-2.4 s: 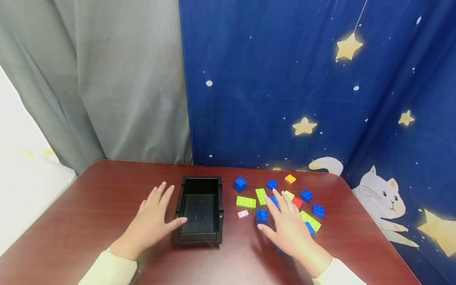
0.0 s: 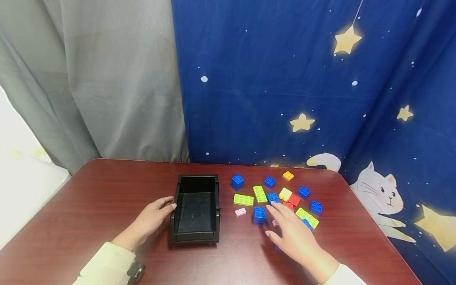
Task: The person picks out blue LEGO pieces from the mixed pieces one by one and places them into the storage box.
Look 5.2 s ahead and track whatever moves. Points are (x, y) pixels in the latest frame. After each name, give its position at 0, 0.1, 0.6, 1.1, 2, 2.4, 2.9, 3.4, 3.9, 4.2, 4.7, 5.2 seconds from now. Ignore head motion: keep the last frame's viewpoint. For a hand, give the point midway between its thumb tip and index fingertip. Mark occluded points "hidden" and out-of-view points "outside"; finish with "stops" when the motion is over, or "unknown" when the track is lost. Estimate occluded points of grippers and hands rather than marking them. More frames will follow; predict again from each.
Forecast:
blue square LEGO brick: (280, 242) (280, 242) (280, 242) (280, 242) (281, 240) (281, 241) (276, 236) (259, 229) (244, 226) (234, 225) (216, 220) (200, 219)
right hand: (262, 221) (263, 223) (268, 235) (270, 239) (273, 244) (273, 245) (267, 239) (251, 232) (235, 227) (226, 225) (208, 221) (191, 220)

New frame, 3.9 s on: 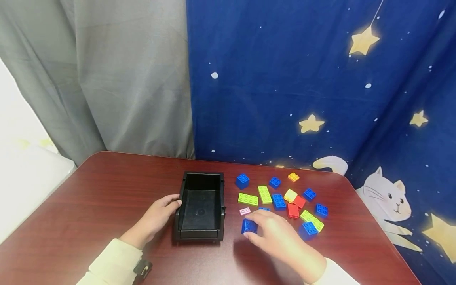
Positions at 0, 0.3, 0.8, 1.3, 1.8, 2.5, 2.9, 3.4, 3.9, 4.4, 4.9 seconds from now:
blue square LEGO brick: (249, 227) (240, 225) (222, 220) (205, 218) (195, 218) (190, 217) (188, 218) (187, 219) (186, 220) stops
right hand: (240, 227) (231, 225) (213, 221) (197, 219) (185, 218) (180, 217) (179, 220) (178, 222) (177, 224) stops

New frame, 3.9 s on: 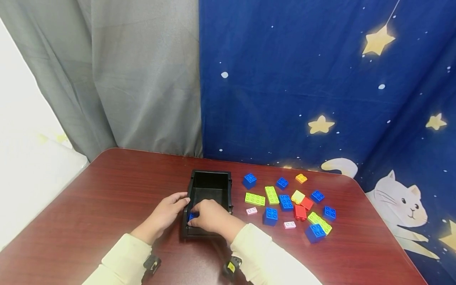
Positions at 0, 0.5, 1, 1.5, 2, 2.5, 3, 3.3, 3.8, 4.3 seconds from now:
right hand: (185, 221) (185, 222) (186, 224) (186, 224) (186, 223) (186, 222) (188, 212) (191, 209) (200, 206) (217, 206)

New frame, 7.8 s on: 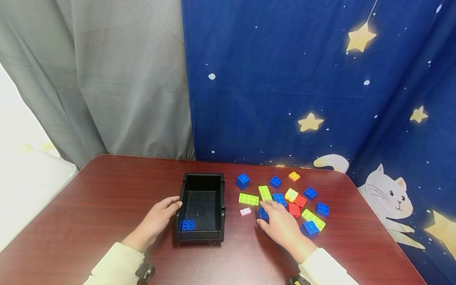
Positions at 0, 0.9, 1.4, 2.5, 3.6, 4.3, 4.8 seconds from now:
tall blue square LEGO brick: (264, 215) (263, 214) (263, 214) (261, 212) (254, 205) (246, 199) (235, 199)
right hand: (254, 213) (256, 214) (255, 216) (253, 213) (248, 205) (240, 201) (229, 200)

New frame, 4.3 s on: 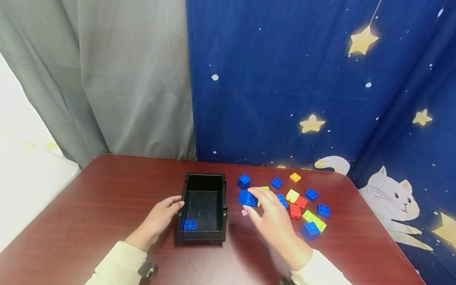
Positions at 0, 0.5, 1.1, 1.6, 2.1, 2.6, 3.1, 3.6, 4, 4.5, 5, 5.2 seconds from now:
tall blue square LEGO brick: (248, 199) (237, 198) (220, 200) (204, 204) (194, 211) (194, 208) (192, 209) (191, 210) stops
right hand: (242, 201) (231, 200) (214, 202) (197, 206) (188, 211) (187, 207) (185, 208) (183, 209) (183, 210) stops

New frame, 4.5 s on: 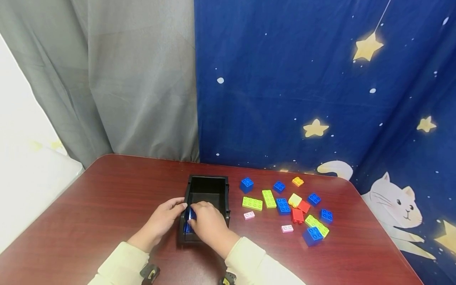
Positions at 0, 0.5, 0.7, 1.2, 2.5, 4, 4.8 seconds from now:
right hand: (185, 214) (185, 214) (184, 214) (184, 214) (189, 207) (242, 210) (273, 216)

